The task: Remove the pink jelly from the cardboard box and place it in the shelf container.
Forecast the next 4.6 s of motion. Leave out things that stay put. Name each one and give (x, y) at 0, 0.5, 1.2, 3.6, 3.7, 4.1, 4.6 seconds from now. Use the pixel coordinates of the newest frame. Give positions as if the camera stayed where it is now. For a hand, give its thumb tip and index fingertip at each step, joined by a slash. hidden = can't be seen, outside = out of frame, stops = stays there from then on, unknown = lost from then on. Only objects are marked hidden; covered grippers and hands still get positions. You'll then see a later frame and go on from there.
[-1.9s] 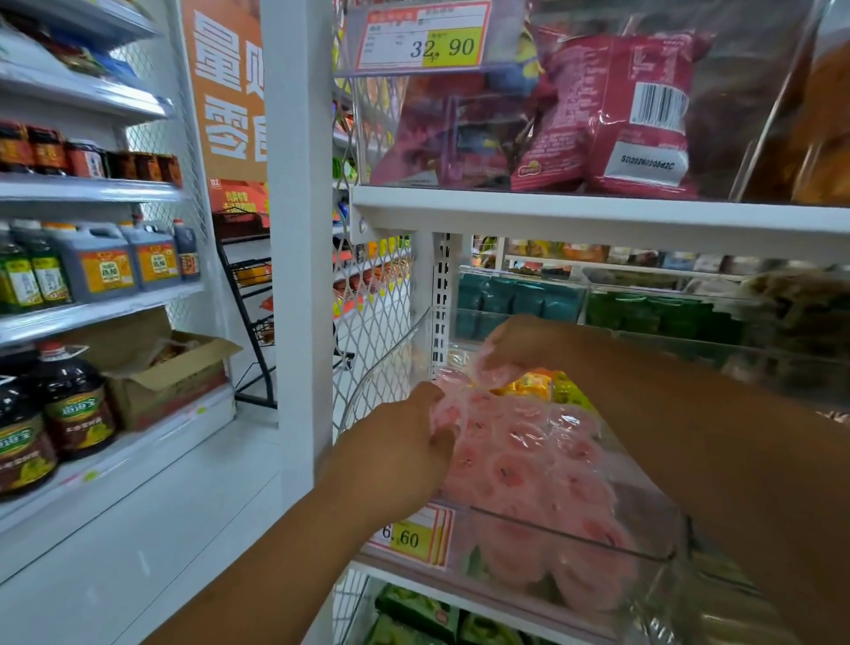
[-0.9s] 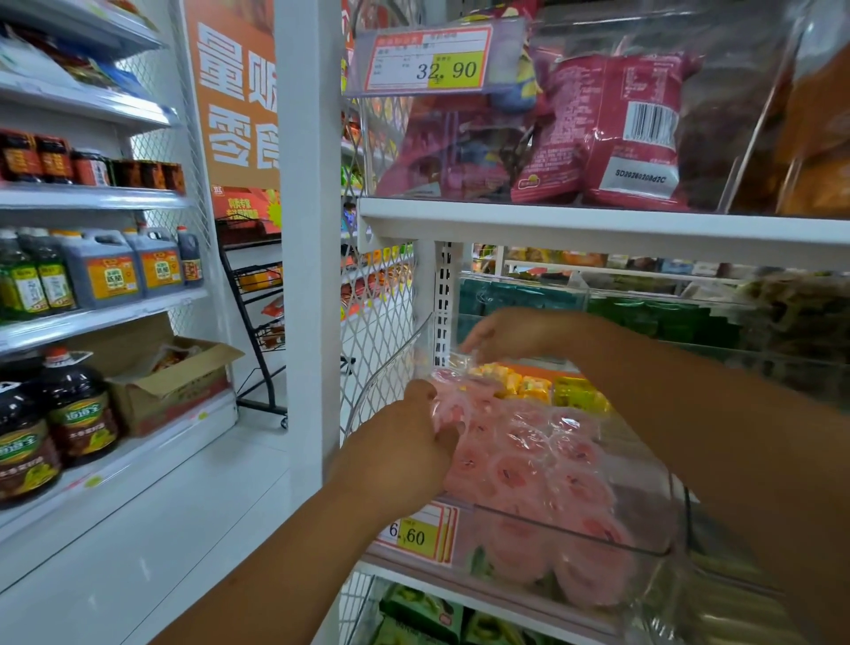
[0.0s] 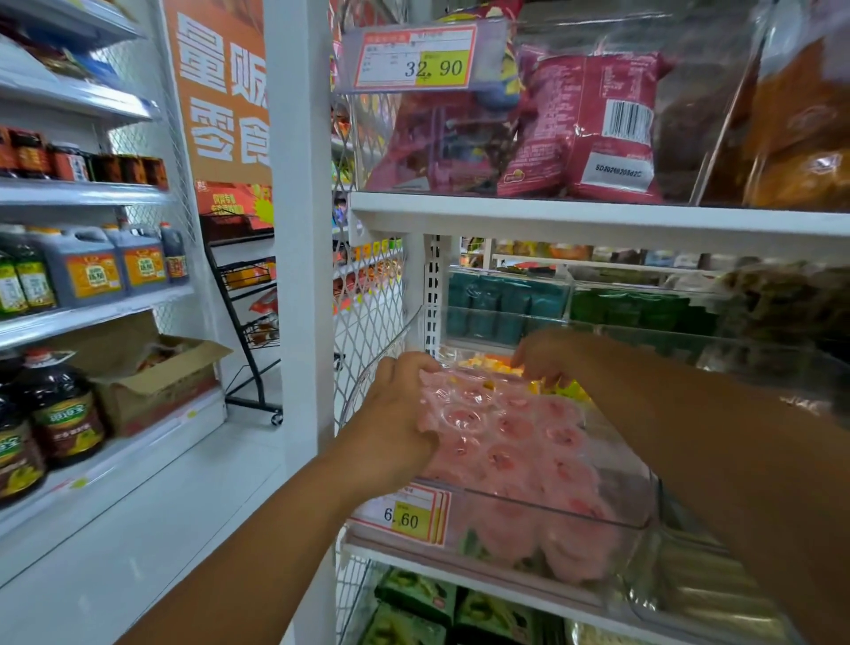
pink jelly cup: (432, 406) (436, 410) (539, 364) hidden hidden hidden hidden
left hand: (436, 431)/(445, 366) (458, 429)/(447, 353) (478, 437)/(475, 394) outside outside outside outside
right hand: (530, 375)/(519, 365) (448, 392)/(457, 429) (547, 343)/(556, 341) unknown

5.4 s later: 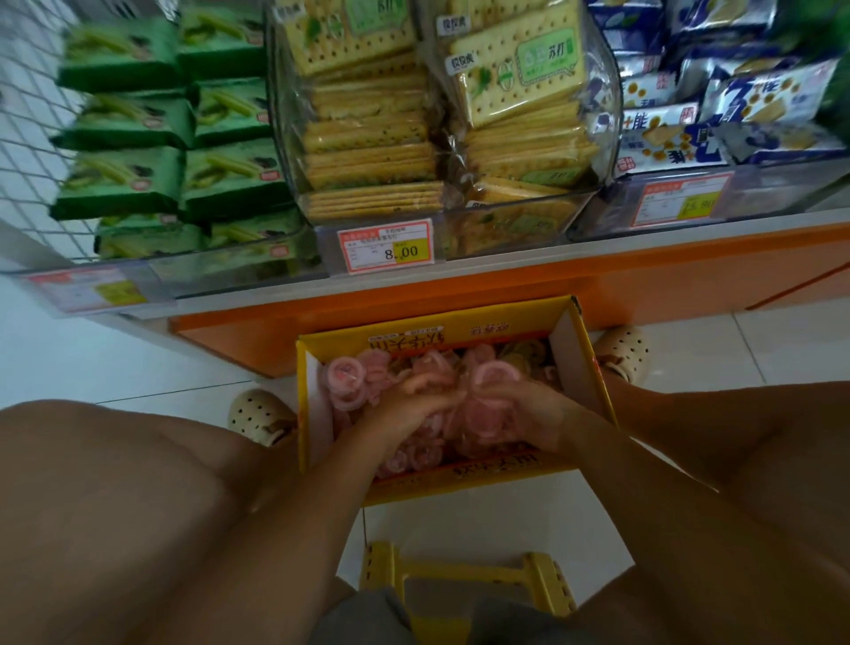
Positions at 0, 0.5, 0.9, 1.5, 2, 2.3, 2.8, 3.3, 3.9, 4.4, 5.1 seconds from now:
bunch of pink jelly cups: (438, 388) (416, 404) (403, 423) (362, 421) (362, 401) (365, 399) (7, 188) hidden hidden hidden hidden
bunch of pink jelly cups: (490, 399) (484, 398) (461, 401) (417, 397) (413, 419) (428, 405) (216, 123) hidden hidden hidden hidden
left hand: (468, 389)/(460, 378) (446, 421)/(448, 401) (412, 399)/(422, 406) (380, 415)/(388, 393) (382, 409)/(369, 364) (385, 410)/(365, 360) (114, 231)/outside unknown
right hand: (471, 390)/(466, 385) (460, 403)/(454, 379) (436, 415)/(427, 394) (387, 406)/(384, 376) (396, 403)/(392, 393) (395, 390)/(402, 377) (200, 135)/(212, 77) unknown

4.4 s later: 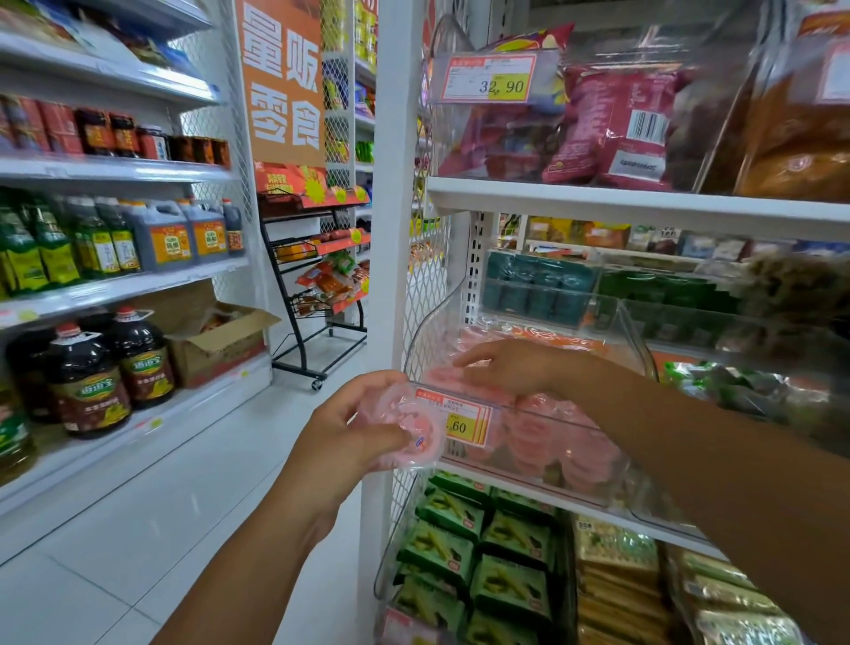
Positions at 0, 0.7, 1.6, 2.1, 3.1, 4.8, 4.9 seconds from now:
bunch of pink jelly cups: (405, 424) (459, 383) (500, 373) (485, 381) (454, 362) hidden hidden
left hand: (414, 437)/(415, 379) (473, 390)/(460, 342) (512, 376)/(511, 347) (493, 386)/(513, 355) (477, 421)/(475, 387) outside outside
right hand: (454, 367)/(450, 359) (492, 374)/(480, 361) (524, 366)/(513, 355) (590, 396)/(567, 393) (444, 359)/(464, 364) outside outside

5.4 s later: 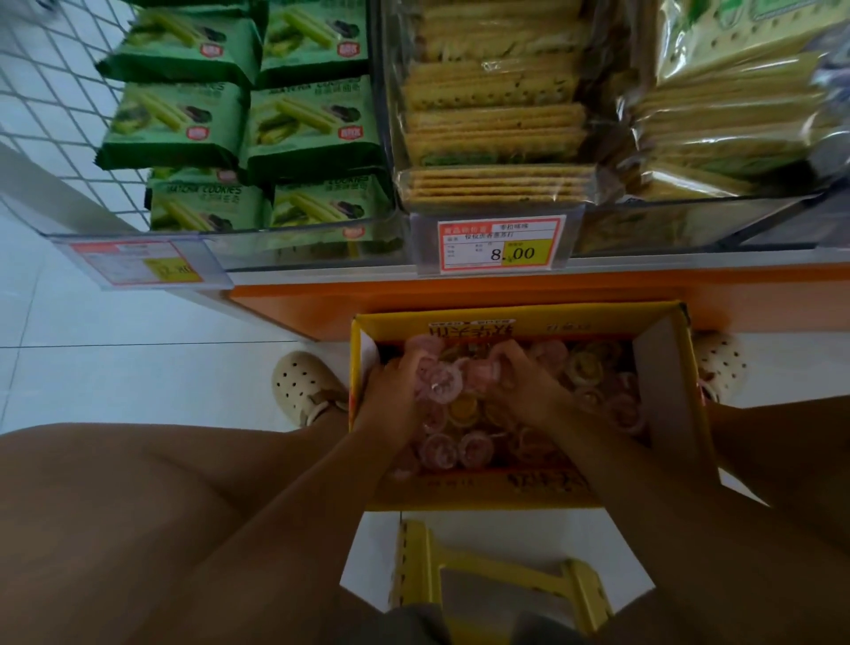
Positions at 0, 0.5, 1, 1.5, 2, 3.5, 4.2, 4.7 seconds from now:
bunch of pink jelly cups: (434, 374) (436, 378) (399, 404) (394, 405) (390, 347) hidden hidden hidden
bunch of pink jelly cups: (483, 375) (503, 405) (475, 384) (447, 377) (499, 364) hidden hidden hidden
left hand: (453, 386)/(437, 348) (471, 411)/(464, 369) (438, 411)/(429, 392) (430, 423)/(414, 383) (447, 380)/(421, 268) unknown
right hand: (482, 392)/(492, 370) (488, 375)/(474, 375) (475, 369)/(475, 371) (447, 371)/(448, 369) (495, 324)/(494, 322) unknown

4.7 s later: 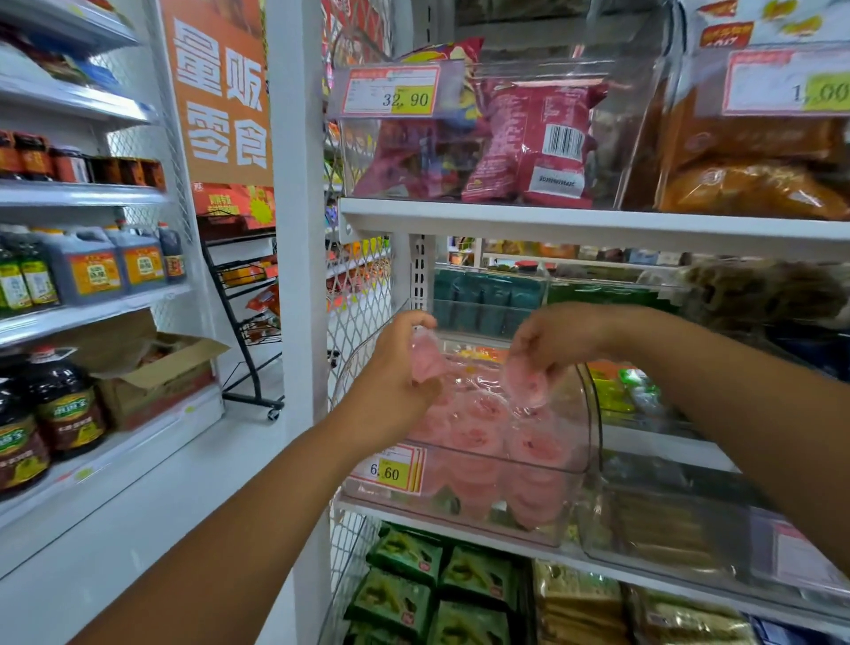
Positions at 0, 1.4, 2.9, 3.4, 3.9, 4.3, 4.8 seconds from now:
bunch of pink jelly cups: (426, 356) (409, 377) hidden hidden hidden hidden hidden
left hand: (442, 376)/(438, 324) (431, 436)/(448, 406) outside outside outside outside outside
right hand: (527, 373)/(510, 374) (420, 372)/(426, 371) outside outside outside outside outside

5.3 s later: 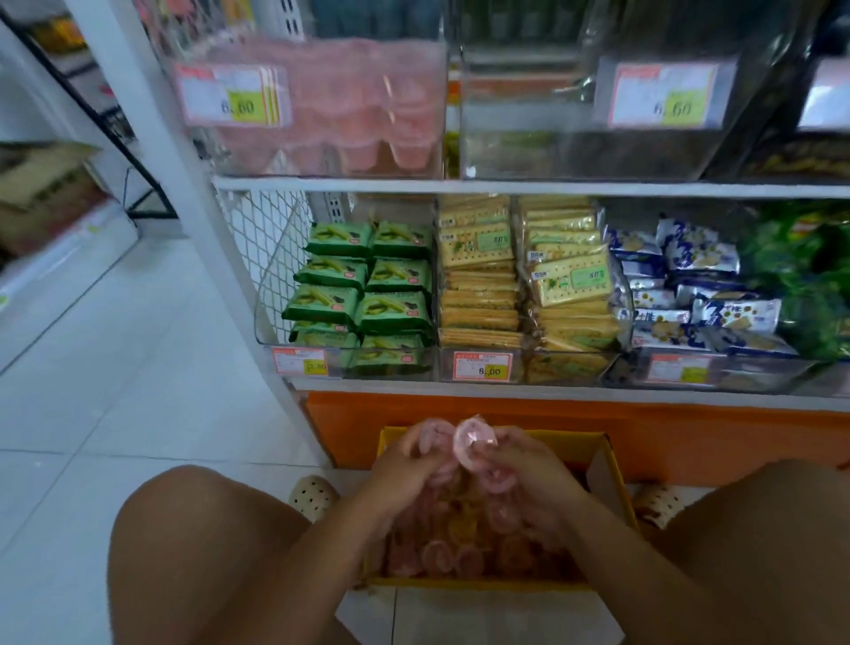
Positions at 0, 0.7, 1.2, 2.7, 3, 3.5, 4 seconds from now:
bunch of pink jelly cups: (433, 444) outside outside outside outside outside (289, 35)
bunch of pink jelly cups: (479, 450) outside (348, 27) hidden hidden hidden hidden
left hand: (456, 449)/(458, 428) outside outside outside (288, 3)/outside outside (284, 17)/(287, 27)
right hand: (470, 447)/(470, 441) outside (316, 26)/(331, 48) outside/(393, 2) (415, 28)/(407, 40) outside (305, 30)/(306, 22)

